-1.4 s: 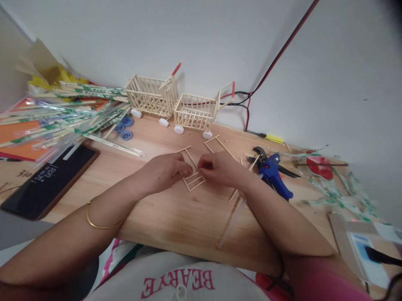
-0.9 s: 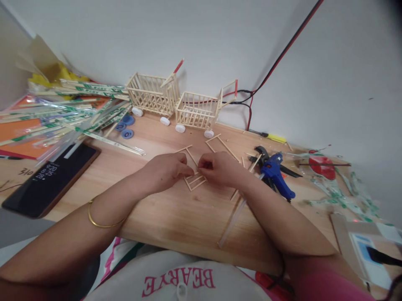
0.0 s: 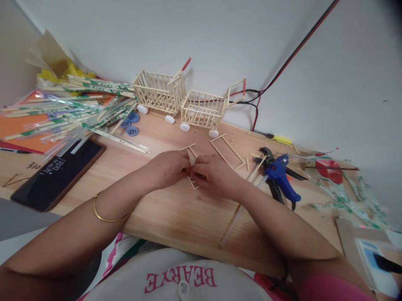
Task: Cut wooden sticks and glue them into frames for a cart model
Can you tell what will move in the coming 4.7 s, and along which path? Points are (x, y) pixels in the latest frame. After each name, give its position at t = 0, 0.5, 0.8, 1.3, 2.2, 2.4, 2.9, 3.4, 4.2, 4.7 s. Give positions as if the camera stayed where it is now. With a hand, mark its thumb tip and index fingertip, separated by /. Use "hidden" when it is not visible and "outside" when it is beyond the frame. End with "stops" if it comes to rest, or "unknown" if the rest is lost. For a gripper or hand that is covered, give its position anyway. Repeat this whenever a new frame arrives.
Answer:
short wooden stick: hidden hidden hidden hidden (195, 175) (195, 175) (194, 175) (197, 175) (201, 173) (205, 168)
left hand: (187, 173)/(189, 177) (187, 173)/(191, 177) (188, 173)/(192, 176) (187, 173)/(187, 177) (186, 171)/(189, 175) (187, 172)/(190, 176) (184, 171)/(187, 174) (192, 164)/(195, 166) (200, 174)/(192, 177) (194, 166)/(191, 167)
right hand: (193, 177)/(192, 179) (193, 177)/(193, 179) (194, 177)/(193, 179) (194, 178)/(193, 180) (202, 170)/(198, 170) (194, 175)/(191, 175) (199, 170)/(192, 173) (228, 172)/(229, 177) (211, 182)/(204, 178) (209, 181)/(204, 179)

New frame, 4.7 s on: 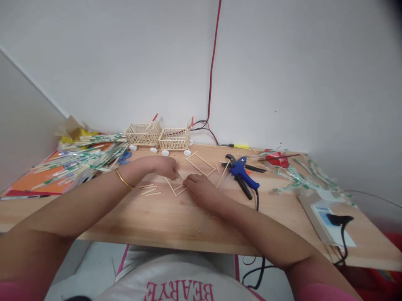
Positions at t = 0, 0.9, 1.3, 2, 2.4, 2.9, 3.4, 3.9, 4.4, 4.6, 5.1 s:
blue hot glue gun: (241, 171) (241, 171) (241, 171) (242, 170) (217, 170) (217, 165) stops
black cutting shears: (232, 161) (232, 161) (232, 161) (232, 161) (232, 161) (236, 168) (261, 182) (259, 169) (218, 182) stops
short wooden stick: (180, 176) (173, 178) (176, 182) (175, 165) (176, 167) (185, 173) (191, 173) (202, 171) (200, 176) stops
left hand: (172, 177)/(170, 178) (170, 176)/(171, 177) (177, 182)/(172, 186) (180, 169)/(174, 168) (182, 172)/(172, 168) (189, 179)/(184, 178) (194, 178)/(191, 177) (201, 174)/(204, 175) (205, 178)/(210, 179) (204, 178)/(210, 177) (201, 178)/(209, 178)
right hand: (188, 188)/(185, 188) (202, 166)/(204, 171) (241, 158)/(244, 169) (246, 179)/(246, 174) (223, 181)/(221, 175) (235, 181)/(245, 165) (262, 189)/(258, 182) (255, 184)/(255, 164) (231, 195)/(222, 177) (228, 195)/(222, 181) (226, 196)/(222, 186)

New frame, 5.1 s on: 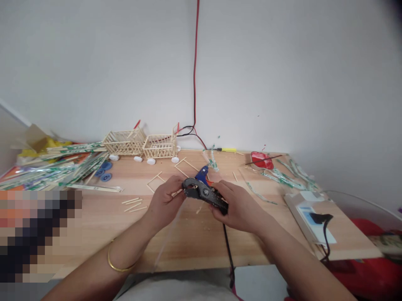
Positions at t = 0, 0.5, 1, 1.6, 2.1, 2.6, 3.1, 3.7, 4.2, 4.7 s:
black cutting shears: (205, 192) (204, 192) (205, 190) (207, 191) (203, 192) (202, 192) (206, 189) (242, 181) (246, 183) (246, 183)
short wooden stick: (184, 189) (183, 189) (184, 187) (186, 188) (184, 189) (183, 190) (189, 188) (173, 175) (155, 174) (153, 168)
left hand: (189, 191)/(197, 189) (190, 191)/(197, 189) (190, 189)/(197, 190) (192, 189)/(194, 189) (189, 190)/(190, 189) (188, 191)/(191, 189) (193, 191)/(193, 192) (174, 176)/(175, 175) (157, 172)/(159, 169) (154, 166)/(155, 165)
right hand: (216, 207)/(212, 196) (214, 206)/(216, 202) (214, 202)/(217, 199) (217, 207)/(217, 198) (212, 206)/(215, 199) (209, 204)/(214, 198) (214, 201)/(217, 198) (236, 192)/(252, 183) (225, 179)/(222, 179) (198, 185)/(194, 188)

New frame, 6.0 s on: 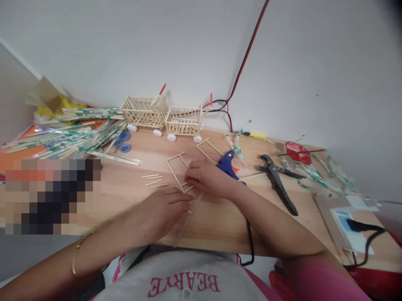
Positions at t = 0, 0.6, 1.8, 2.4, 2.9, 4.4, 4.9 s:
blue hot glue gun: (227, 165) (227, 165) (227, 165) (227, 164) (281, 147) (270, 151) (253, 157)
short wooden stick: (185, 184) (185, 186) hidden (199, 158) (191, 152) hidden hidden
left hand: (185, 211)/(192, 214) (182, 204)/(187, 205) (180, 204)/(186, 207) (204, 163)/(196, 162) (196, 157)/(190, 158) unknown
right hand: (189, 180)/(187, 183) (188, 182)/(187, 186) (239, 139)/(239, 144) (225, 175)/(235, 165) (285, 153)/(274, 146) (273, 156)/(261, 159) (252, 164)/(241, 166)

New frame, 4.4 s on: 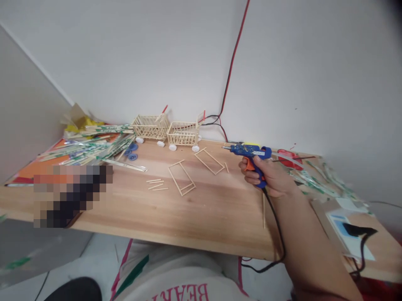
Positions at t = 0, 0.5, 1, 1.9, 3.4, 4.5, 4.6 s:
blue hot glue gun: (251, 156) (237, 160) (237, 171) (229, 176) (225, 181) (237, 166) (238, 166)
short wooden stick: hidden hidden (194, 162) (195, 165) (187, 159) (182, 156) (182, 157)
right hand: (253, 159)/(246, 163) (236, 166)/(230, 169) (227, 182)/(226, 185) (218, 185)/(226, 190) (214, 192)/(215, 190) unknown

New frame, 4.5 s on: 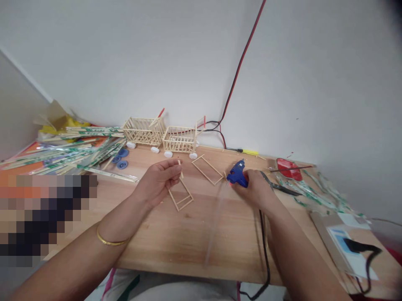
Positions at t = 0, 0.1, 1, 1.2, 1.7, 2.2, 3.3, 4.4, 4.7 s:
short wooden stick: (180, 168) (181, 170) (190, 189) (193, 190) (189, 192) (179, 197) (177, 196) (183, 194) (183, 194)
left hand: (183, 169)/(183, 164) (184, 169)/(183, 164) (196, 196)/(193, 169) (194, 193)/(194, 173) (191, 191)/(192, 177) (167, 191)/(171, 194) (169, 193)/(172, 197) (170, 189)/(172, 191) (184, 189)/(182, 193)

